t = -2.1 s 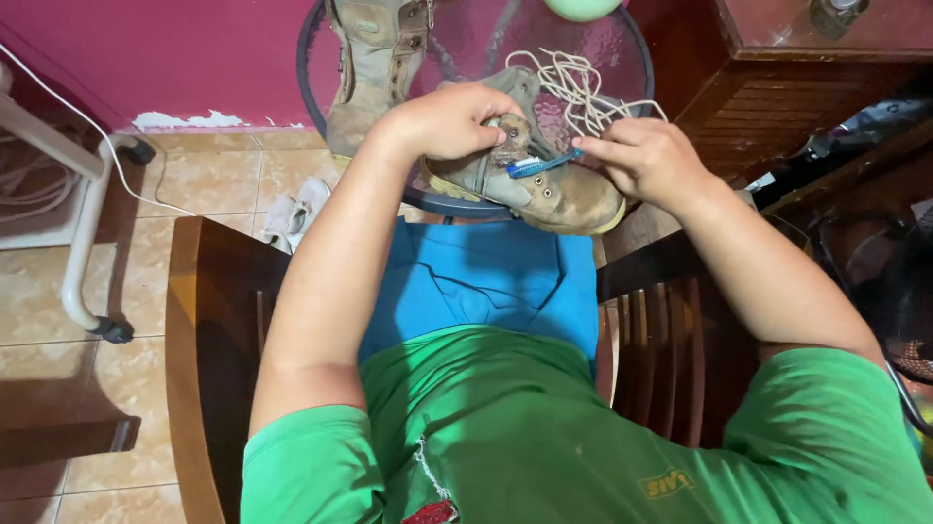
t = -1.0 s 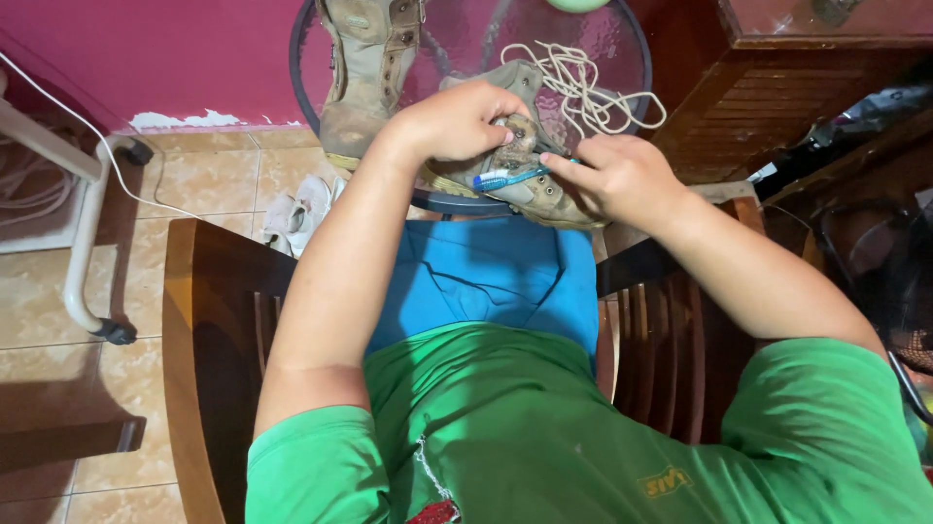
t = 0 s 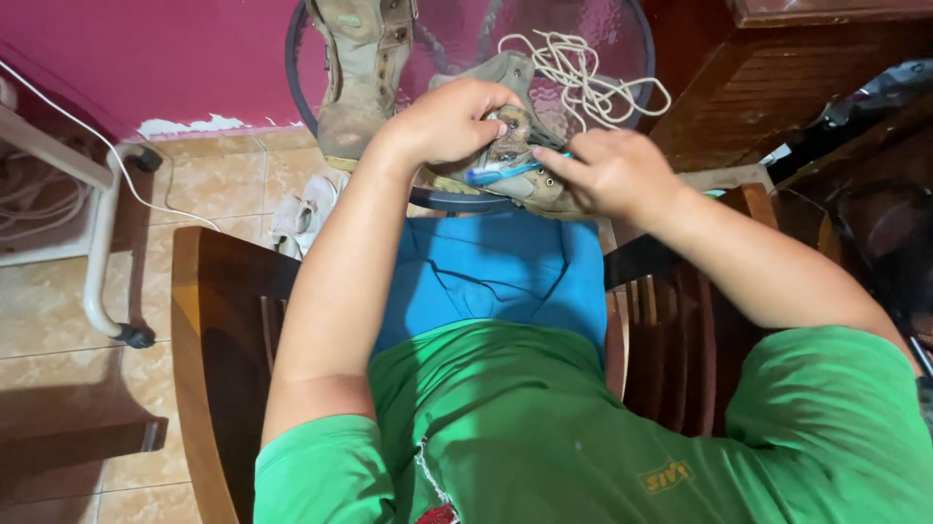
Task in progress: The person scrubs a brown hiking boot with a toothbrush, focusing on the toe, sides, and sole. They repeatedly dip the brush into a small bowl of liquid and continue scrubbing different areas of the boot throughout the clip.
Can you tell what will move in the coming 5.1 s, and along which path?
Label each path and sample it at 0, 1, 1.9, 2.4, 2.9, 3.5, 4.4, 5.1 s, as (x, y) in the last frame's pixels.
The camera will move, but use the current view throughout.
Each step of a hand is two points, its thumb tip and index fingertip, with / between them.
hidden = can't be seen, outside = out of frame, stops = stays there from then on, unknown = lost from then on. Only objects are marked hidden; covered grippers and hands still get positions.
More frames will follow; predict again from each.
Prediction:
blue toothbrush: (510, 172) (556, 139) (559, 132) (533, 148) (530, 149) (544, 133) (550, 124) (544, 153)
left hand: (504, 125)/(521, 124) (507, 123)/(521, 125) (508, 123)/(523, 123) (511, 128)/(526, 132) (522, 106)/(533, 119) (515, 109)/(525, 123) (517, 85)/(516, 126) (518, 119)/(484, 139)
right hand: (575, 169)/(535, 152) (615, 134)/(592, 123) (625, 126)/(590, 111) (585, 133)/(559, 129) (604, 127)/(562, 126) (614, 112)/(578, 109) (620, 114)/(586, 104) (589, 148)/(576, 136)

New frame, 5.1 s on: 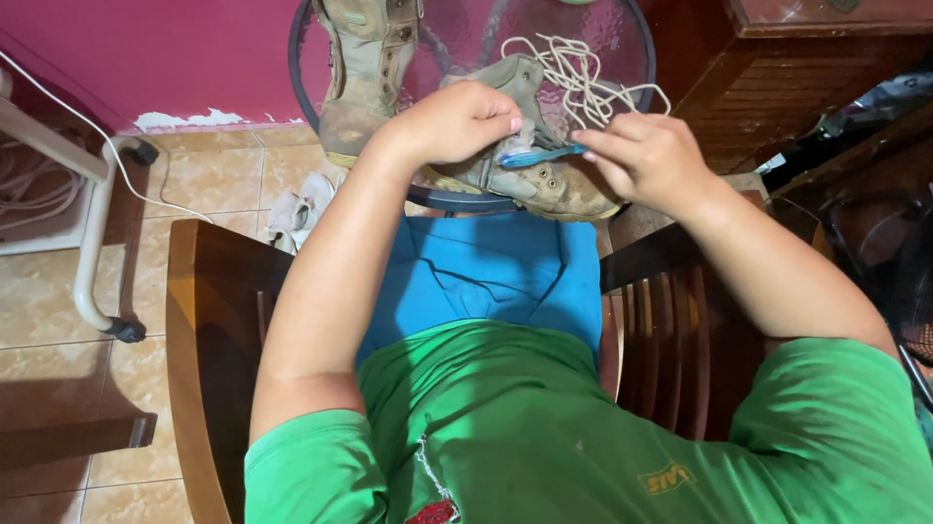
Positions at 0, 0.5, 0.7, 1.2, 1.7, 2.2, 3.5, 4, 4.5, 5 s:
brown hiking boot: (525, 166) (523, 165) (528, 160) (527, 159) (528, 162) (526, 160) (527, 151) (521, 149) (525, 145) (521, 136)
blue toothbrush: (545, 154) (555, 169) (557, 156) (565, 148) (545, 166) (550, 168) (597, 155) (592, 125) (581, 86) (554, 114)
left hand: (520, 119)/(486, 138) (524, 115)/(494, 135) (524, 114)/(497, 133) (523, 109)/(496, 128) (532, 110)/(505, 131) (530, 114)/(501, 131) (549, 163)/(530, 152) (528, 135)/(538, 133) (523, 72)/(531, 64) (494, 84)/(494, 68)
right hand: (590, 150)/(577, 137) (595, 158)/(583, 152) (591, 145)/(579, 138) (604, 135)/(595, 126) (583, 152)/(571, 151) (586, 157)/(573, 150) (632, 144)/(618, 134) (639, 130)/(630, 119) (605, 113)/(595, 111) (582, 137)/(576, 126)

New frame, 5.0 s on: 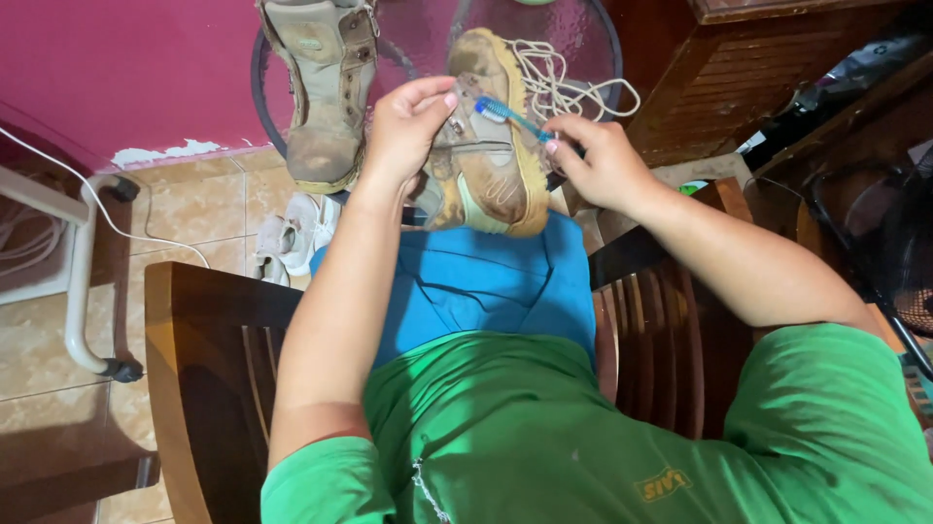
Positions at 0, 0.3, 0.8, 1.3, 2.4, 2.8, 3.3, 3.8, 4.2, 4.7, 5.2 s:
brown hiking boot: (488, 146) (486, 150) (481, 163) (484, 172) (499, 182) (495, 183) (498, 180) (499, 180) (496, 178) (499, 179) (490, 176)
blue toothbrush: (519, 121) (504, 137) (471, 150) (483, 134) (480, 158) (495, 134) (509, 129) (505, 153) (480, 200) (478, 190) (489, 196)
left hand: (455, 97)/(454, 80) (447, 145)/(434, 106) (444, 171)/(435, 137) (456, 189)/(444, 155) (475, 222)/(457, 169) (471, 209)/(459, 173) (470, 208)/(452, 163) (469, 208)/(459, 182) (480, 212)/(460, 164) (489, 217)/(482, 187) (461, 211)/(448, 180)
right hand: (549, 142)/(542, 131) (536, 155)/(525, 148) (510, 158)/(494, 144) (536, 153)/(516, 136) (527, 172)/(517, 157) (548, 155)/(528, 137) (566, 155)/(543, 132) (557, 164)/(539, 152) (535, 206)/(520, 201) (531, 202)/(513, 190) (541, 201)/(524, 191)

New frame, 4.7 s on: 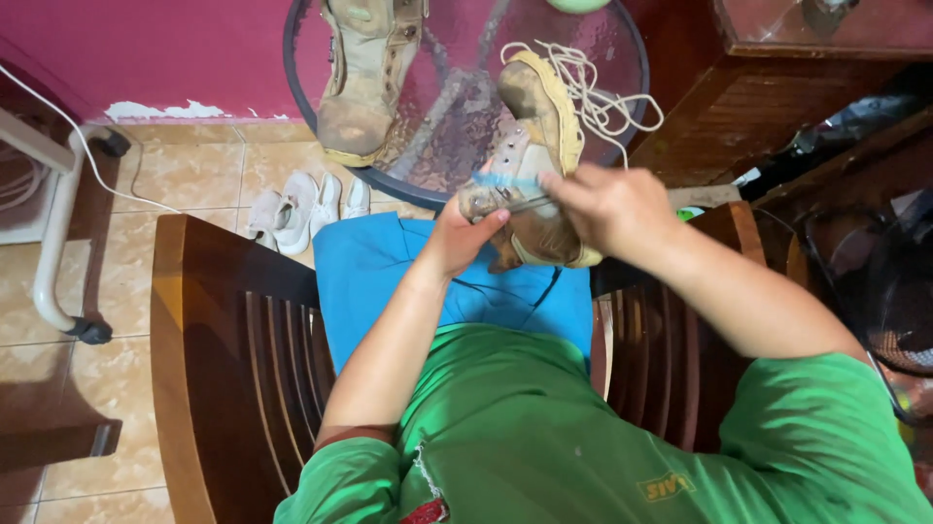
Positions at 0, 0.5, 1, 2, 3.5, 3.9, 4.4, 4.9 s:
brown hiking boot: (531, 175) (528, 170) (527, 168) (510, 125) (511, 122) (512, 127) (507, 132) (505, 146)
blue toothbrush: (513, 182) (523, 190) (528, 190) outside (537, 71) (497, 100) (497, 111) (517, 142)
left hand: (517, 211)/(512, 181) (494, 201)/(485, 169) (491, 194)/(484, 160) (468, 134)/(469, 100) (475, 142)/(474, 114) (479, 146)/(480, 117) (469, 165)/(467, 138) (469, 184)/(462, 157)
right hand: (565, 200)/(549, 186) (575, 200)/(559, 188) (581, 193)/(568, 187) outside (581, 89)/(567, 86) (550, 112)/(534, 102) (551, 123)/(534, 114) (568, 151)/(555, 140)

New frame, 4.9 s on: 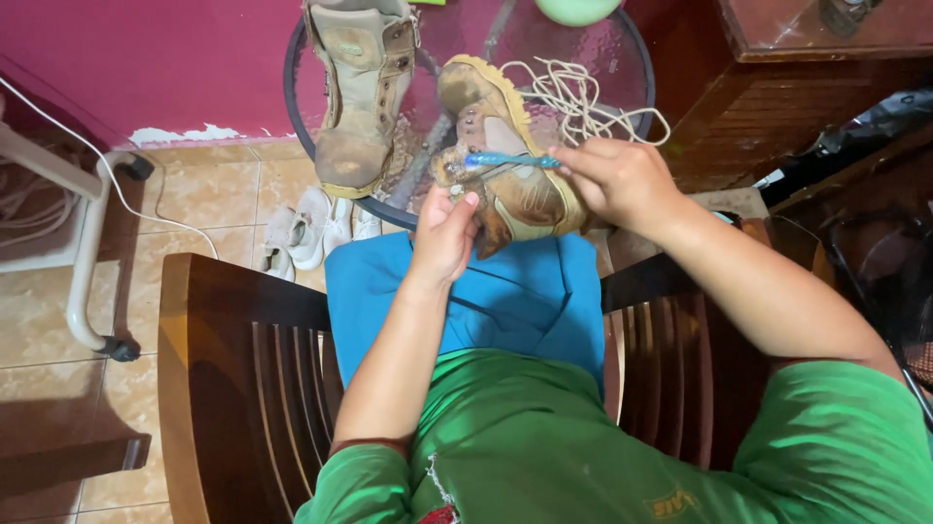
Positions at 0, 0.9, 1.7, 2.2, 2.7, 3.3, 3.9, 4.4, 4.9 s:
brown hiking boot: (506, 160) (515, 181) (519, 194) stops
blue toothbrush: (513, 160) (512, 202) (524, 162) (512, 191) (518, 166) (515, 176) (536, 150) stops
left hand: (470, 200)/(462, 173) (479, 224)/(472, 194) (503, 236)/(496, 202) (512, 246)/(488, 189) (511, 249)/(489, 186) (513, 250)/(490, 184) (510, 245)/(481, 181) (516, 252)/(493, 182) (511, 254)/(489, 183)
right hand: (566, 168)/(552, 157) (560, 190)/(551, 187) (574, 173)/(564, 161) (567, 193)/(555, 185) (577, 186)/(563, 164) (577, 188)/(564, 171) (596, 163)/(585, 151) (586, 165)/(573, 149) (598, 163)/(587, 148)

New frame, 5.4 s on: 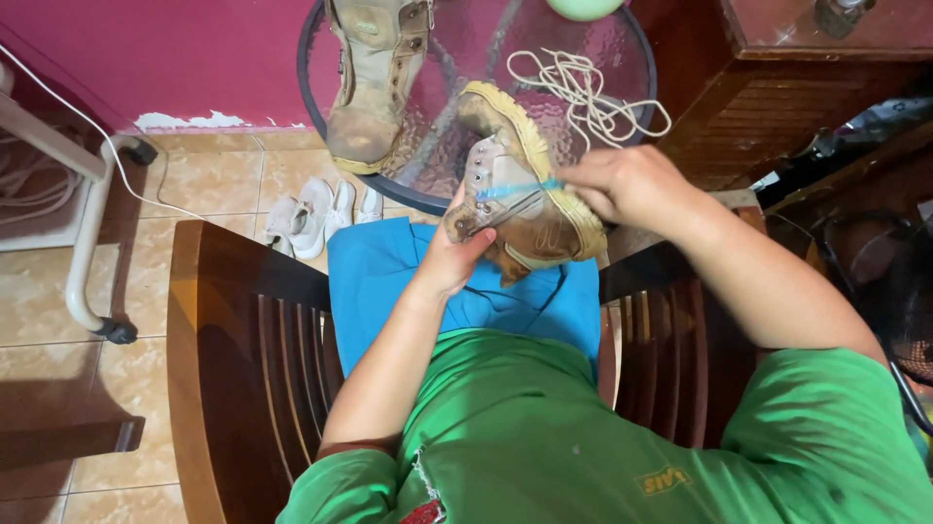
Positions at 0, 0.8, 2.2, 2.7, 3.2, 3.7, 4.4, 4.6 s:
brown hiking boot: (519, 186) (520, 185) (515, 177) (504, 160) (502, 158) (512, 151) (501, 149) (499, 149)
blue toothbrush: (522, 189) (533, 159) (577, 121) (579, 146) (584, 122) (584, 118) (569, 121) (561, 136)
left hand: (506, 231)/(478, 170) (507, 223)/(479, 164) (484, 205)/(480, 152) (468, 148)/(468, 97) (469, 138)/(468, 101) (479, 123)/(483, 93) (475, 114)/(469, 74) (474, 113)/(467, 71)
right hand: (569, 184)/(559, 175) (577, 165)/(565, 159) (612, 134)/(604, 118) (622, 148)/(603, 138) (613, 140)/(597, 124) (615, 139)/(599, 123) (598, 147)/(583, 128) (594, 150)/(574, 139)

